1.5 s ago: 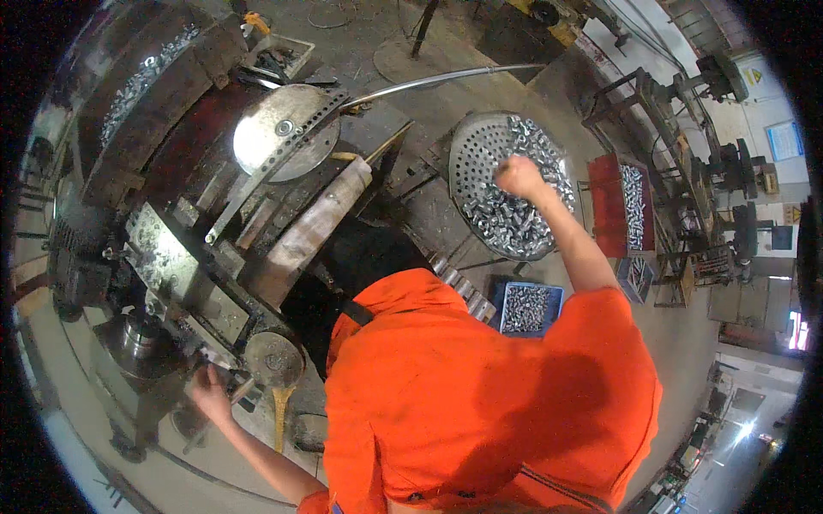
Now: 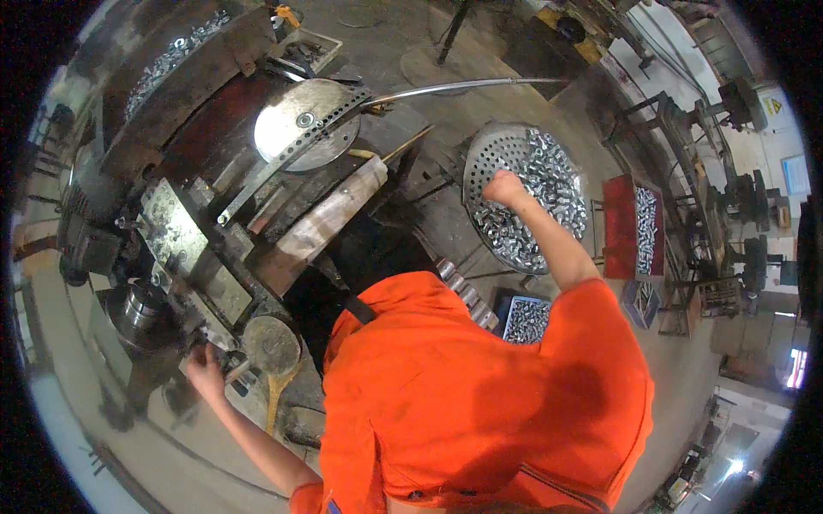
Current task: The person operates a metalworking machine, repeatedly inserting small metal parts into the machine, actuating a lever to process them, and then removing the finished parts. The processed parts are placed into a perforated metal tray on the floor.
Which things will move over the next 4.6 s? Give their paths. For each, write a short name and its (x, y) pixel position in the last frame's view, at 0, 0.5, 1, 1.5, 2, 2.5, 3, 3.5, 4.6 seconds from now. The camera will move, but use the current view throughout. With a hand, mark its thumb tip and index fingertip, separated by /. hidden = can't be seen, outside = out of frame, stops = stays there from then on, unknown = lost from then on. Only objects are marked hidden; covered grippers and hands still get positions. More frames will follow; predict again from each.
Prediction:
long curved steel clamping lever: (193, 456) (193, 456) (193, 456) (193, 456) (193, 456) (193, 456) (195, 476) (171, 465) (188, 470)
small shiny metal fitting: hidden hidden (450, 156) (278, 218) (235, 270) hidden hidden hidden (158, 282)
left hand: (206, 345)/(202, 347) (205, 347)/(200, 350) (208, 347)/(203, 346) (211, 315)/(207, 300) (218, 313)/(210, 301) (248, 485)/(241, 486) (264, 478)/(265, 486) (241, 499)/(239, 501) (241, 391)/(232, 390)
right hand: (489, 188)/(492, 187) (488, 197)/(493, 190) (478, 165)/(455, 163) (307, 231)/(273, 256) (242, 308)/(230, 315) (162, 277)/(163, 271) (157, 281)/(159, 267) (181, 444)/(173, 442) (423, 110)/(406, 83)

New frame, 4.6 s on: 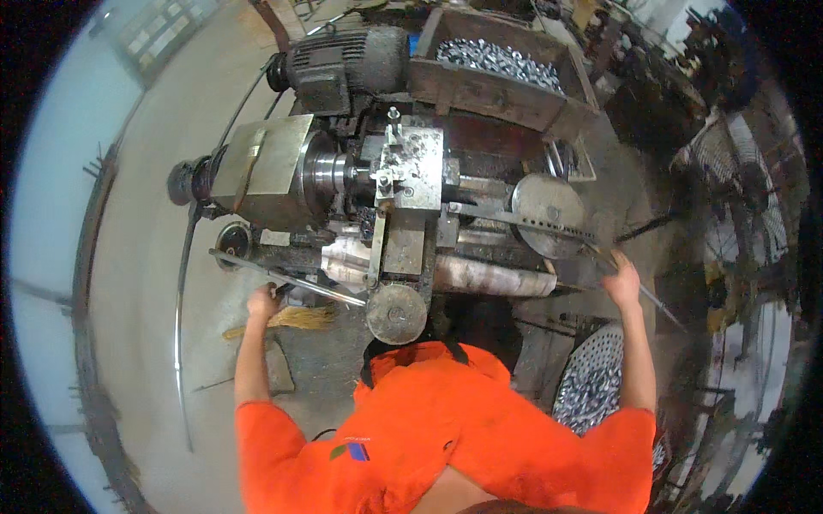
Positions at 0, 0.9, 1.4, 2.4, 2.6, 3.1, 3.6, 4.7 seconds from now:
long curved steel clamping lever: (180, 283) (180, 283) (180, 283) (180, 283) (180, 283) (180, 283) (208, 291) (220, 292)
steel feed lever with large disc: (639, 285) (572, 318) (577, 308) (627, 291) stops
small shiny metal fitting: (361, 172) (361, 172) (361, 172) (361, 172) (361, 172) (365, 176) hidden (424, 258)
left hand: (280, 293)/(274, 284) (256, 253)/(258, 252) (253, 255)/(257, 259) (313, 288)/(303, 293) (304, 298)/(290, 296) (186, 311)/(181, 307) (212, 352)/(226, 370) (411, 252)/(418, 245)
right hand: (607, 279)/(614, 253) (569, 355)/(574, 355) (575, 351)/(587, 340) (539, 319)/(542, 305) (540, 290)/(540, 272) (374, 190)/(369, 180) (365, 183)/(360, 180) (439, 285)/(422, 274)

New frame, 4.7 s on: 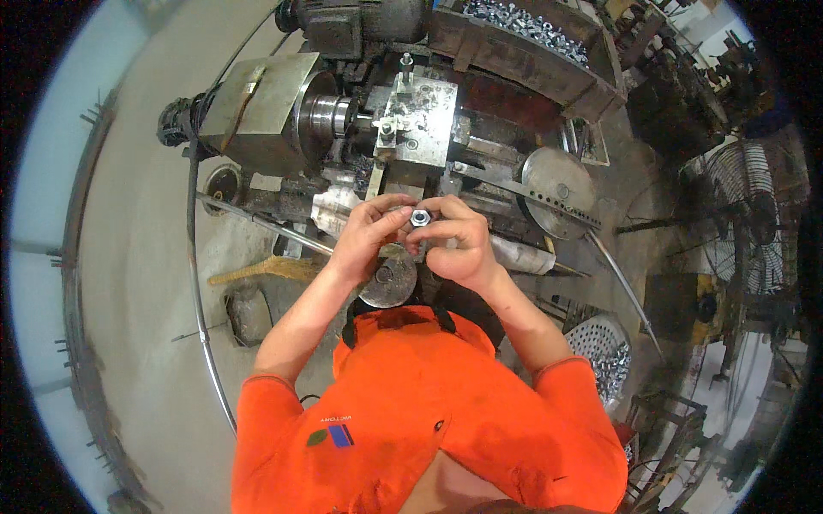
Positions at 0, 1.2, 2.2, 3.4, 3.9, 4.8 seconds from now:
long curved steel clamping lever: (193, 257) (193, 257) (193, 257) (193, 246) (168, 227) (171, 231)
small shiny metal fitting: hidden hidden hidden (373, 109) (381, 114) (361, 122)
left hand: (408, 210)/(416, 204) (306, 201)/(298, 194) (309, 200)/(302, 196) (214, 308)/(205, 314) (156, 290)/(153, 288) (247, 223)/(246, 221)
right hand: (434, 249)/(417, 236) (605, 321)/(607, 308) (598, 343)/(590, 341) (359, 124)/(370, 118) (368, 123)/(372, 118) (620, 297)/(627, 292)

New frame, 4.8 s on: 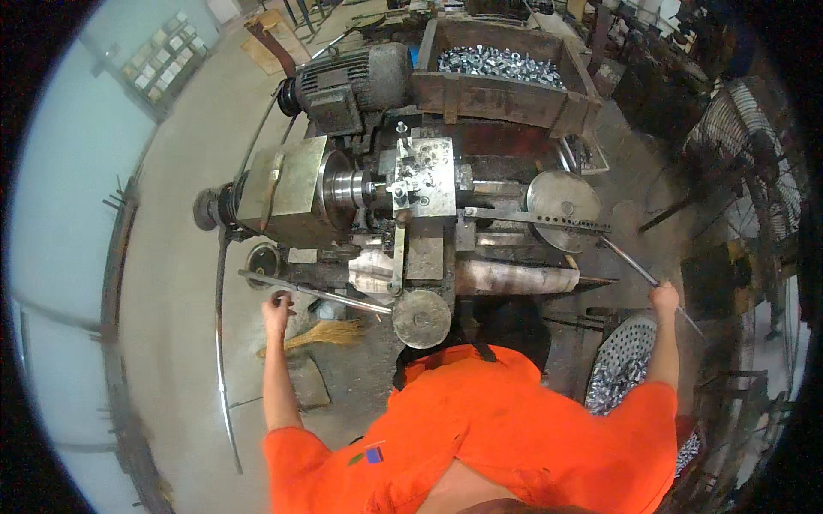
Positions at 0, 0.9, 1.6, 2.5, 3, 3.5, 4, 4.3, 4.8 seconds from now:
long curved steel clamping lever: (217, 302) (217, 302) (217, 302) (217, 302) (219, 302) (237, 295) stops
steel feed lever with large disc: (648, 276) (591, 310) (655, 269) (653, 278) stops
small shiny metal fitting: (377, 189) (377, 189) (377, 189) (377, 189) (383, 173) (389, 156) hidden hidden hidden
left hand: (289, 295)/(288, 293) (284, 274)/(286, 274) (281, 290)/(289, 293) (328, 315)/(317, 312) (213, 354)/(216, 360) (265, 362)/(256, 370) (333, 271)/(326, 263) (354, 267)/(348, 265) (349, 271)/(343, 267)
right hand: (651, 291)/(657, 284) (589, 354)/(599, 338) (619, 282)/(641, 255) (540, 236)/(536, 215) (371, 211)/(370, 198) (400, 179)/(403, 168) (561, 126)/(562, 98) (647, 308)/(650, 304) (618, 361)/(624, 359)

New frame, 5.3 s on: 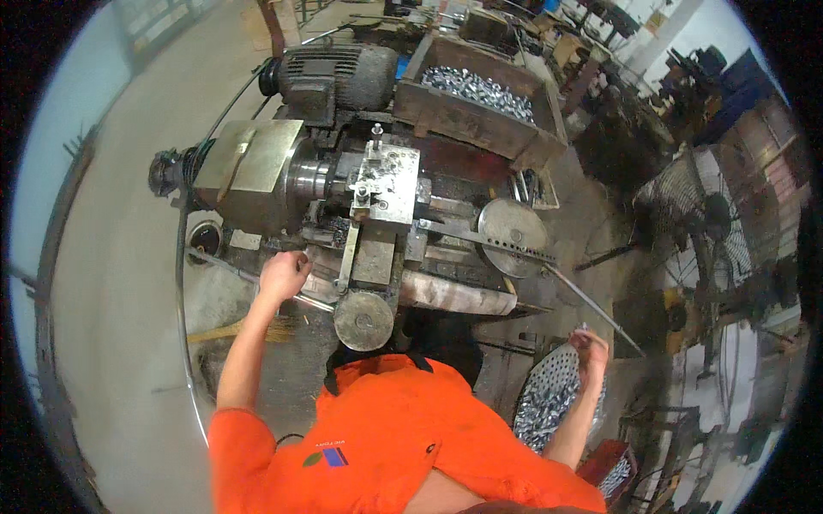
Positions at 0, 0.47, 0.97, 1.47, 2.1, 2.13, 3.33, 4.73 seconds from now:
long curved steel clamping lever: (180, 283) (180, 283) (184, 285) (157, 266) (158, 273) stops
steel feed lever with large disc: (594, 306) (594, 306) (594, 306) (594, 306) (600, 309) (602, 311) (528, 335) (592, 311)
small shiny metal fitting: (581, 332) (357, 177) (341, 172) (341, 177) stops
left hand: (310, 266)/(304, 262) (190, 294)/(184, 282) (201, 349)/(192, 357) (137, 333)/(134, 332) (254, 300)/(248, 290) (253, 299)/(247, 289) (224, 250)/(231, 263) (267, 301)/(256, 296)
right hand: (584, 333)/(575, 334) (368, 197)/(364, 190) (341, 173)/(342, 172) (341, 165)/(346, 170) (560, 281)/(562, 269) (568, 286)/(573, 273) (520, 377)/(526, 372) (523, 291)/(526, 275)

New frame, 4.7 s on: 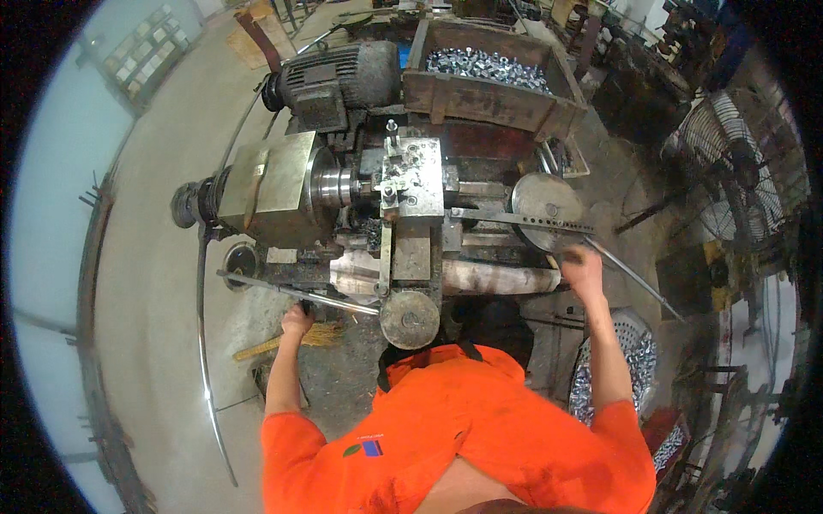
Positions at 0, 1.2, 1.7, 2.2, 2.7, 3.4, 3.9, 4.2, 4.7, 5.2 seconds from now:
long curved steel clamping lever: (201, 308) (216, 294) (217, 285) (226, 313) (226, 313) (226, 313) (226, 313) (226, 313) (216, 312) (170, 303)
small shiny metal fitting: (364, 188) hidden (456, 76) hidden hidden hidden hidden hidden hidden hidden
small shiny metal fitting: hidden hidden hidden hidden hidden (574, 270) (428, 268) (384, 212) (352, 185) (338, 189)
left hand: (312, 312)/(300, 308) (237, 356)/(228, 362) (243, 349)/(228, 352) (324, 275)/(316, 266) (322, 262)/(312, 262) (387, 258)/(385, 257) (437, 264)/(436, 280) (326, 294)/(320, 276) (258, 383)/(248, 388) (184, 368)/(179, 366)
right hand: (563, 264)/(564, 248) (368, 202)/(371, 193) (450, 120)/(448, 93) (569, 272)/(568, 254) (589, 368)/(595, 365) (573, 291)/(559, 281) (454, 290)/(441, 275) (412, 234)/(405, 226) (366, 187)/(368, 180) (358, 185)/(369, 184)

